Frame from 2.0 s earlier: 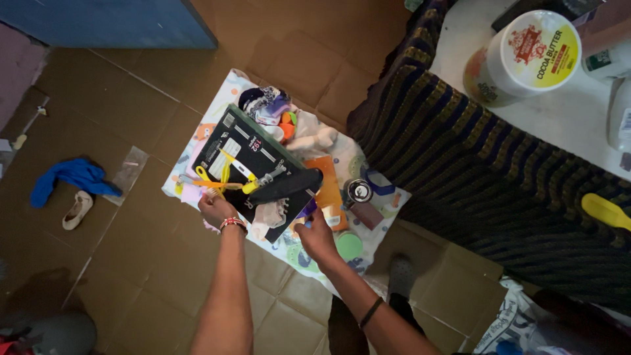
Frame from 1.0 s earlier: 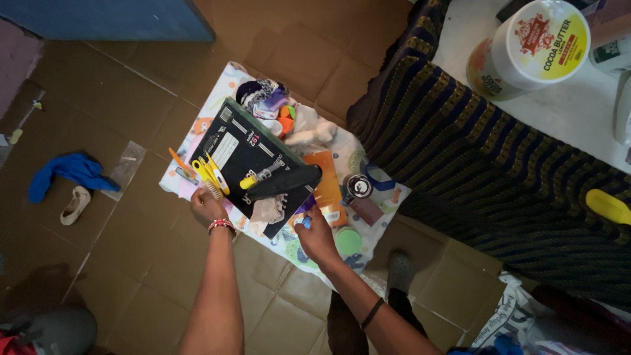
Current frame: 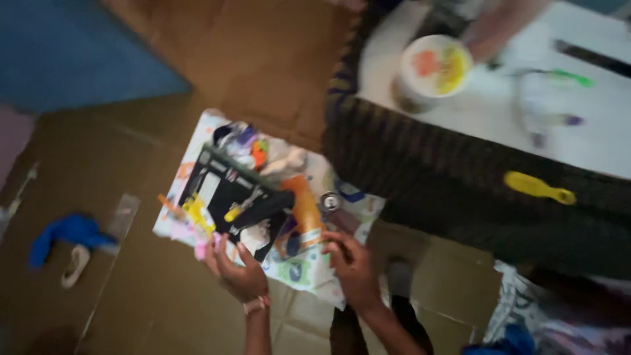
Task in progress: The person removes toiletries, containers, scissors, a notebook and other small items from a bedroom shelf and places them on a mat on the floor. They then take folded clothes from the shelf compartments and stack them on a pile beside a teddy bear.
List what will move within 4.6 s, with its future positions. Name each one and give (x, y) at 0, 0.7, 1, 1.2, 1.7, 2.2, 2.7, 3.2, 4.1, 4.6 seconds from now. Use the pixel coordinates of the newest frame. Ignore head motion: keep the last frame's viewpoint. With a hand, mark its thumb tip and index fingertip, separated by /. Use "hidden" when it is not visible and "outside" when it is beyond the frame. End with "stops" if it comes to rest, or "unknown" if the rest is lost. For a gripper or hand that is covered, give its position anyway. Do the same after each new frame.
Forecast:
left hand: (240, 246)/(225, 236) (503, 255)/(502, 243) outside outside outside outside unknown
right hand: (330, 247)/(323, 237) (628, 317)/outside outside outside outside outside unknown

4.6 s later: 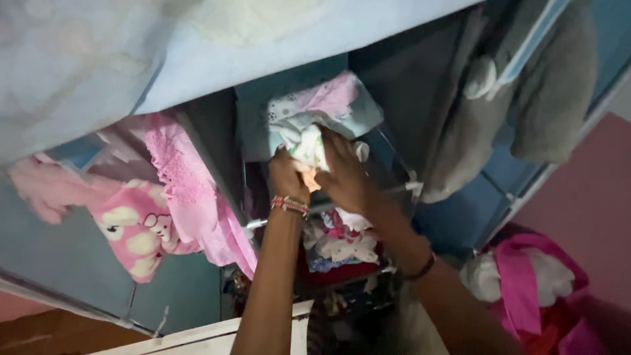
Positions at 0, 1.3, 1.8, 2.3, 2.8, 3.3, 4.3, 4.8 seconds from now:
white animal-print garment bundled with peach cloth: (310, 150) outside outside hidden hidden hidden hidden hidden
folded stack of light blue, football-print and pink clothes: (308, 110) (308, 110) (308, 110) (308, 110) (308, 110) (308, 110) (299, 113) (296, 124)
left hand: (299, 147)/(300, 132) outside outside unknown
right hand: (318, 174)/(317, 127) outside unknown

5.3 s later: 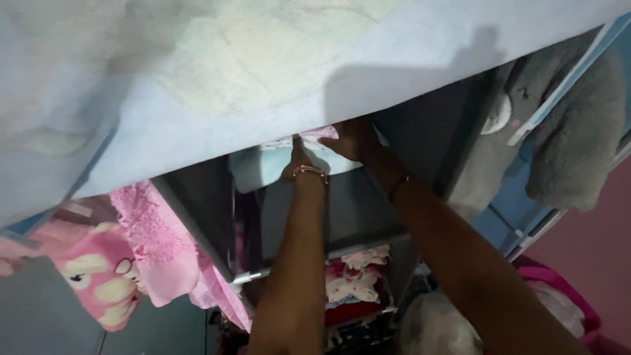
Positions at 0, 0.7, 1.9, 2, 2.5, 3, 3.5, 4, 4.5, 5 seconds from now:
folded stack of light blue, football-print and pink clothes: (301, 150) (306, 158) outside outside outside outside outside outside outside outside
left hand: (291, 145)/(295, 154) (281, 136)/(286, 132) (320, 283)/(330, 257) (330, 308)/(338, 277) outside outside outside outside outside outside
right hand: (317, 141)/(325, 112) (313, 156)/(322, 113) (457, 280)/(454, 254) (482, 297)/(477, 265) outside/(493, 354) outside outside outside outside unknown

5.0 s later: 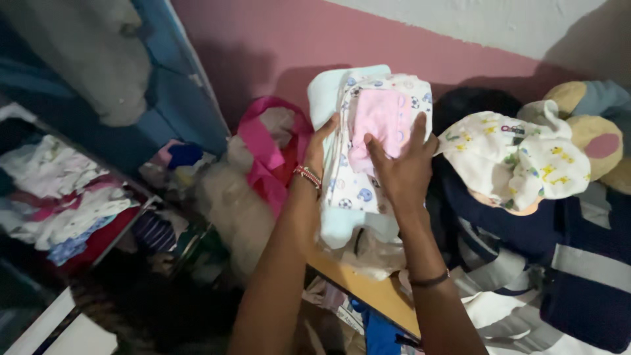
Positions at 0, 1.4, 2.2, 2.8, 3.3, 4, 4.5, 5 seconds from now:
folded stack of light blue, football-print and pink clothes: (373, 153) (363, 165) (354, 165) (361, 161) (368, 158) (375, 159) stops
left hand: (336, 116)/(345, 119) (346, 125)/(335, 128) (354, 126)/(335, 122) (361, 143)/(327, 131) (337, 121)/(325, 114) (205, 155)/(206, 148) (110, 236)/(115, 232) (25, 253)/(16, 253)
right hand: (368, 143)/(422, 115) (361, 154)/(379, 130) (351, 159)/(372, 129) (355, 162)/(375, 137) (338, 158)/(357, 122) (240, 176)/(244, 150) (157, 211)/(150, 191) (92, 212)/(83, 201)

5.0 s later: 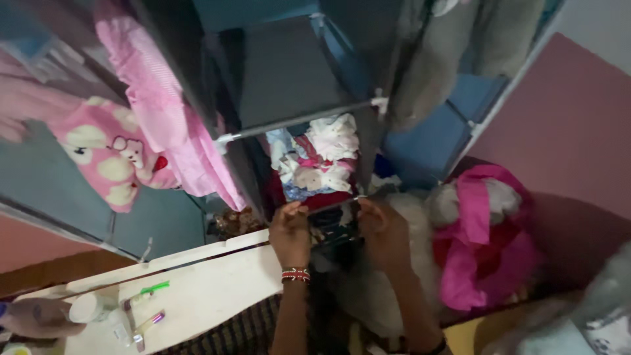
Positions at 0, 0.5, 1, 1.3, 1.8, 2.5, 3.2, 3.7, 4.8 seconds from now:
stack of white and pink baby clothes: (320, 156) (320, 156) (320, 156) (312, 157) (313, 161) (314, 160) (314, 158) (314, 153) (329, 174)
left hand: (303, 209)/(298, 204) (296, 194)/(293, 188) (308, 167)/(303, 162) (316, 163)/(309, 160) (311, 167)/(290, 164) (302, 166)/(300, 162) (299, 164)/(303, 164) (296, 148)/(308, 144) (326, 195)/(316, 186)
right hand: (366, 216)/(363, 201) (345, 187)/(345, 166) (336, 158)/(341, 128) (324, 158)/(326, 120) (320, 163)/(318, 123) (318, 160)/(316, 123) (321, 154)/(318, 122) (320, 156)/(309, 127) (341, 186)/(343, 167)

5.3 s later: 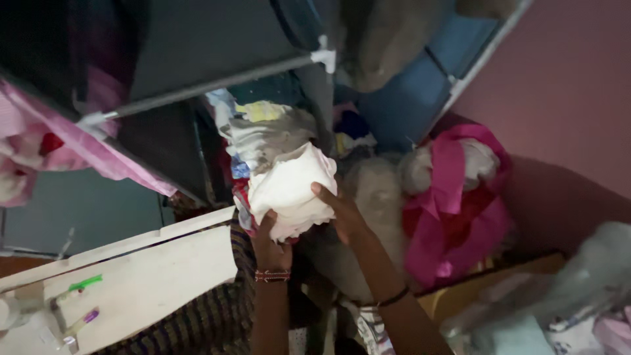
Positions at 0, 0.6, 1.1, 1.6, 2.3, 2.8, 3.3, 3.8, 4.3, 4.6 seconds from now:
stack of white and pink baby clothes: (288, 191) (333, 211) (374, 218) (422, 221) outside hidden outside outside outside outside
left hand: (273, 215)/(270, 198) (311, 225)/(311, 211) (348, 217)/(344, 204) (400, 216)/(390, 210) outside unknown
right hand: (315, 187)/(314, 177) (358, 211)/(367, 193) (388, 217)/(397, 206) (440, 222)/(448, 217) outside unknown

